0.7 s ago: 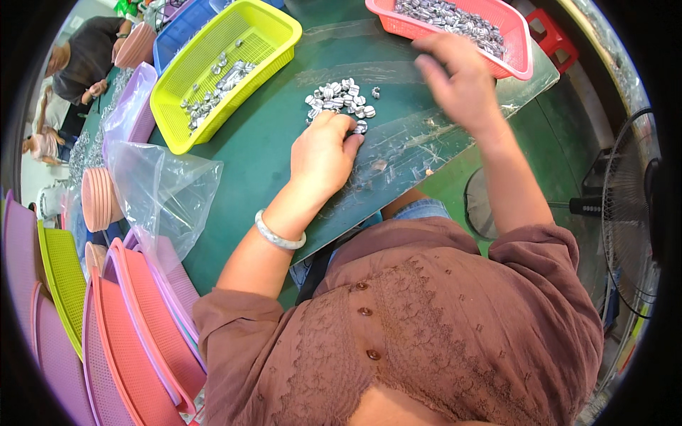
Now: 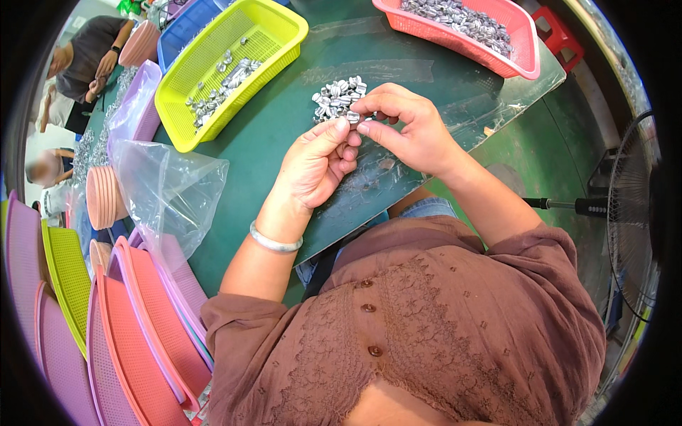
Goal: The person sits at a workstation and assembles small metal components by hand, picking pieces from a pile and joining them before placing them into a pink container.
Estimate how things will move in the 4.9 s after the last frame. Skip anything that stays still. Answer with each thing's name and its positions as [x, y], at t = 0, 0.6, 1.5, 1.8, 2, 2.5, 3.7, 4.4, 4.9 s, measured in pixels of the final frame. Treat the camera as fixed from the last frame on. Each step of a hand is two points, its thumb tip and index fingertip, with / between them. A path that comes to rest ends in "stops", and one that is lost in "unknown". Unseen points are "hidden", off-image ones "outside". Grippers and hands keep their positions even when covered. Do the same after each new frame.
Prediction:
small silver metal component: [353, 117] [352, 118] [347, 146] [345, 155] [352, 144] [375, 120] hidden hidden hidden
small silver metal component: hidden [369, 124] [363, 126] [358, 122] [348, 117] [345, 123] [336, 152] stops
small silver metal component: hidden hidden hidden hidden hidden hidden [349, 117] [398, 65] hidden
left hand: [339, 122]/[351, 122] [342, 124]/[354, 121] [356, 132]/[361, 126] [349, 127]/[355, 123] [343, 122]/[349, 118] [342, 126]/[354, 118] [341, 117]/[356, 123] stops
right hand: [368, 126]/[359, 110] [382, 123]/[370, 106] [373, 134]/[375, 124] [372, 136]/[376, 117] [369, 141]/[372, 127] [388, 117]/[387, 103] [357, 108]/[355, 104] [393, 76]/[381, 65] [376, 115]/[368, 100]

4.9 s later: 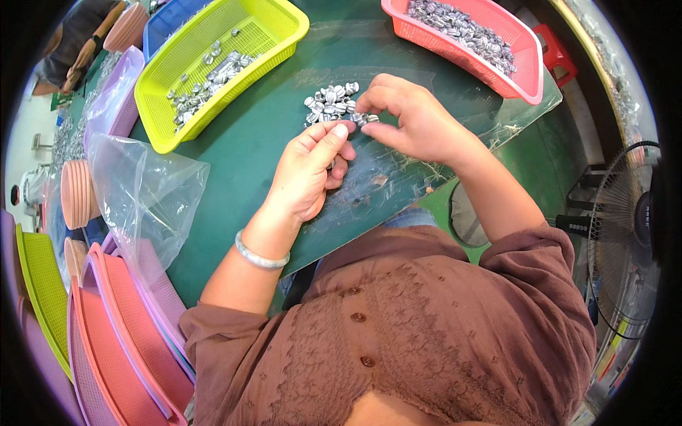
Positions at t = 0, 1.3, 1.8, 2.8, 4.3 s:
small silver metal component: [330, 164] [328, 163] [323, 159] [319, 153] hidden
small silver metal component: hidden [339, 133] [381, 99] [382, 143] hidden
left hand: [340, 127]/[352, 133] [323, 118]/[344, 138] [323, 116]/[344, 141] [358, 145]/[353, 121] [339, 129]/[344, 130]
right hand: [372, 126]/[366, 109] [352, 144]/[346, 125] [379, 99]/[369, 89] [364, 119]/[362, 136] [373, 128]/[376, 117]

